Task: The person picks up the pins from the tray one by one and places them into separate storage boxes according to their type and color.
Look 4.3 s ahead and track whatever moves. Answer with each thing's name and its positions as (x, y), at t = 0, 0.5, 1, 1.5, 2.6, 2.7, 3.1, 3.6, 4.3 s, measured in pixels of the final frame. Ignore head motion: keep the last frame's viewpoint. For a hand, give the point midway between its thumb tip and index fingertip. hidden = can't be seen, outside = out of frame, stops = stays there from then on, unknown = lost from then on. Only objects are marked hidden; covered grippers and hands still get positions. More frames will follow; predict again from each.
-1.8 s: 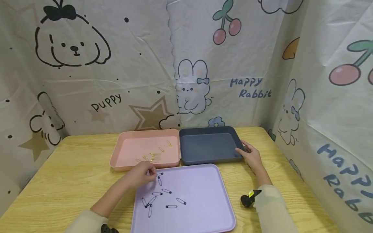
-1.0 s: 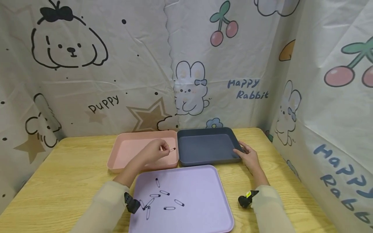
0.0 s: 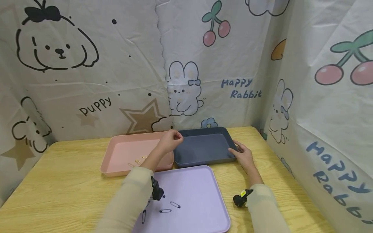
black safety pin: (186, 136) (187, 138) (187, 141) (188, 149) stops
left hand: (182, 139) (184, 141) (185, 143) (184, 140) (166, 149) (164, 152) (158, 161) (153, 174) (151, 181)

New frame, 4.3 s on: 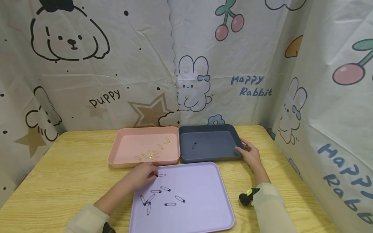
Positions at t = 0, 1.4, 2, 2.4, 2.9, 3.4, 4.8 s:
black safety pin: (161, 175) (167, 170) (175, 155) (182, 148) (190, 143) (198, 143) (201, 145)
left hand: (157, 175) (161, 171) (170, 156) (177, 149) (186, 145) (194, 144) (195, 147)

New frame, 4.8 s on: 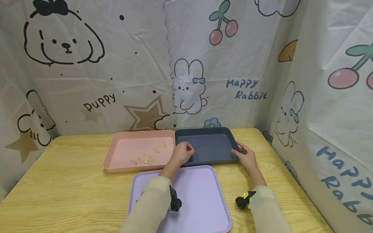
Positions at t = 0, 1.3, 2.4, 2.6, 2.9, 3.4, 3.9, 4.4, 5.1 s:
black safety pin: (138, 205) (138, 205) (138, 205) (138, 205) (138, 205) (138, 205) (138, 205) (140, 204) (146, 185)
left hand: (192, 150) (192, 148) (173, 164) (168, 168) (162, 173) (147, 187) (140, 198) (138, 199) (142, 183)

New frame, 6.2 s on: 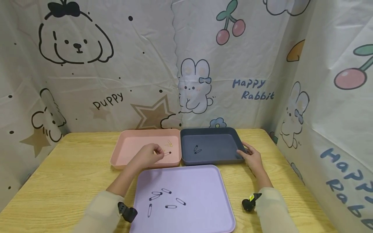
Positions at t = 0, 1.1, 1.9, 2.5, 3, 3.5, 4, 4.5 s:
black safety pin: (167, 153) (183, 140) (189, 137) (193, 139) (193, 140) (193, 141) (191, 145) (187, 150)
left hand: (162, 154) (178, 143) (185, 139) (189, 141) (189, 142) (189, 143) (190, 142) (186, 140)

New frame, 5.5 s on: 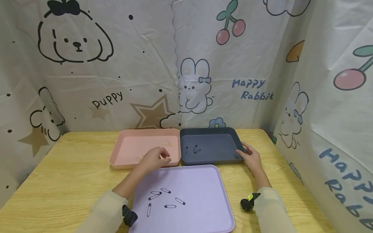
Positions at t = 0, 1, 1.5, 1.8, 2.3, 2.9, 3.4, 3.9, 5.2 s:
black safety pin: (149, 210) (149, 210) (147, 207) (146, 207) (148, 208) (151, 207) (162, 183) (190, 162) (211, 144)
left hand: (169, 157) (150, 199) (147, 207) (143, 208) (143, 207) (144, 207) (156, 183) (184, 164) (205, 147)

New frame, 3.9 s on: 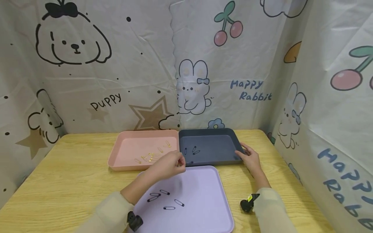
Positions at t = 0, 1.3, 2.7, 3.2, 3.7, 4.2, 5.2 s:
black safety pin: (188, 163) (209, 145) (206, 151) (203, 156) stops
left hand: (183, 166) (204, 148) (202, 153) (200, 152) (201, 148) (198, 149) (170, 169)

